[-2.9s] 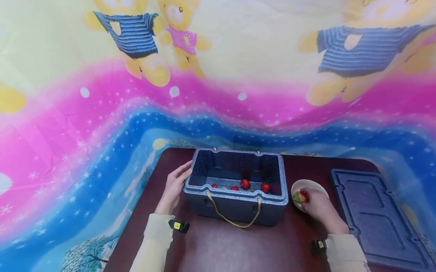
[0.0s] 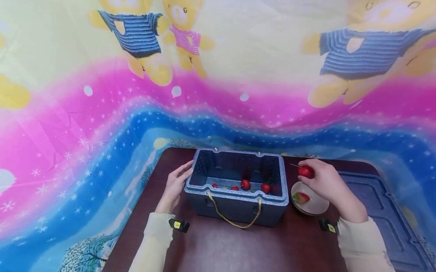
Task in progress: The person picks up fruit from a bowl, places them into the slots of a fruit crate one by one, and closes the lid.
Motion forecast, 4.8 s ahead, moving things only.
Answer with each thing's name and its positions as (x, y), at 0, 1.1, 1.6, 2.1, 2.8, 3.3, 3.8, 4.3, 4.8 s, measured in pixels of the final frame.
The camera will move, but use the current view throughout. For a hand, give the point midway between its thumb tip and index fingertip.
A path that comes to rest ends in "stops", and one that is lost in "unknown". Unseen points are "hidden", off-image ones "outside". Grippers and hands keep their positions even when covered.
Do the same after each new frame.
red cherry with stem: (306, 172) (290, 155) (280, 152) (269, 151) (261, 150) (256, 151) (251, 154) (249, 160) (232, 187)
right hand: (302, 173) (287, 157) (276, 154) (266, 154) (258, 154) (254, 156) (250, 158) (247, 161) (251, 159)

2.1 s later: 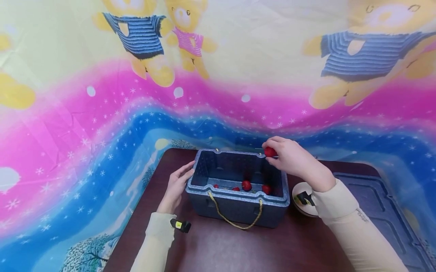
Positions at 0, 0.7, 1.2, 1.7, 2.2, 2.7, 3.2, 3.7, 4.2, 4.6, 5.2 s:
red cherry with stem: (270, 152) (262, 151) (257, 152) (253, 155) (250, 161) (234, 188) stops
right hand: (267, 155) (260, 155) (255, 157) (251, 159) (249, 162) (253, 159) (270, 154) (304, 161) (310, 183) (304, 193) (303, 199)

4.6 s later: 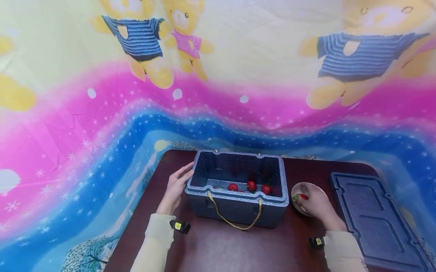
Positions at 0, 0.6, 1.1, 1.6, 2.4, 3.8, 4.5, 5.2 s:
strawberry with green top: (300, 198) (299, 197) (299, 198) (301, 197) (307, 188) (291, 154) (269, 149) (256, 152)
right hand: (303, 193) (301, 199) (301, 200) (301, 199) (306, 190) (291, 155) (269, 152) (256, 155)

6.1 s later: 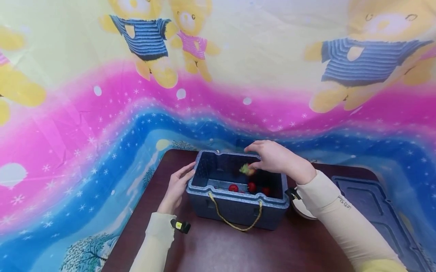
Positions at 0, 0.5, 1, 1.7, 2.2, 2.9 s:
strawberry with green top: (247, 169) (220, 182) stops
left hand: (197, 167) (197, 167) (197, 166) (207, 169) (251, 198) (312, 240)
right hand: (249, 161) (250, 161) (263, 163) (326, 164) (377, 189) (433, 248)

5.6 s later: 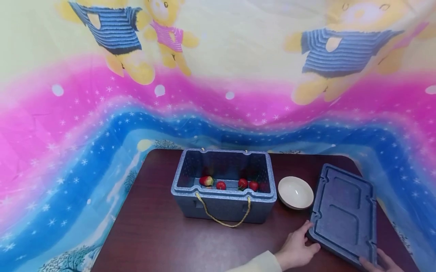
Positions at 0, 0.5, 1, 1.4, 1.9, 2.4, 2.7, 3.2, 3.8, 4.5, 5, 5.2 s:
blue-gray foam crate lid: (343, 214) (359, 206) (378, 184) (376, 156) (328, 114) (279, 97) (261, 100) (266, 140) (249, 155) (228, 164) (226, 168) (225, 168)
left hand: (320, 234) (330, 235) (335, 227) (326, 212) (271, 177) (217, 160) (206, 167) (199, 184) (190, 191) (180, 181) (175, 183) (174, 179)

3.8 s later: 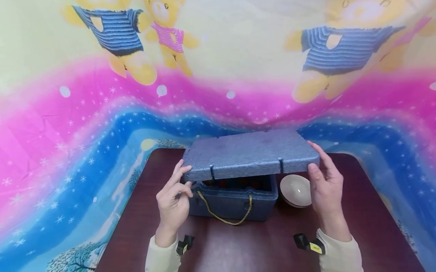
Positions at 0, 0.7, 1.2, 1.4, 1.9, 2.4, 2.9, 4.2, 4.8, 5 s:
blue-gray foam crate lid: (249, 153) (229, 163) (227, 167) stops
left hand: (191, 189) (181, 180) (177, 182) (176, 177) (177, 177) (172, 179) (175, 174) stops
right hand: (313, 154) (281, 180) (278, 185) (276, 184) (276, 185) (279, 184) stops

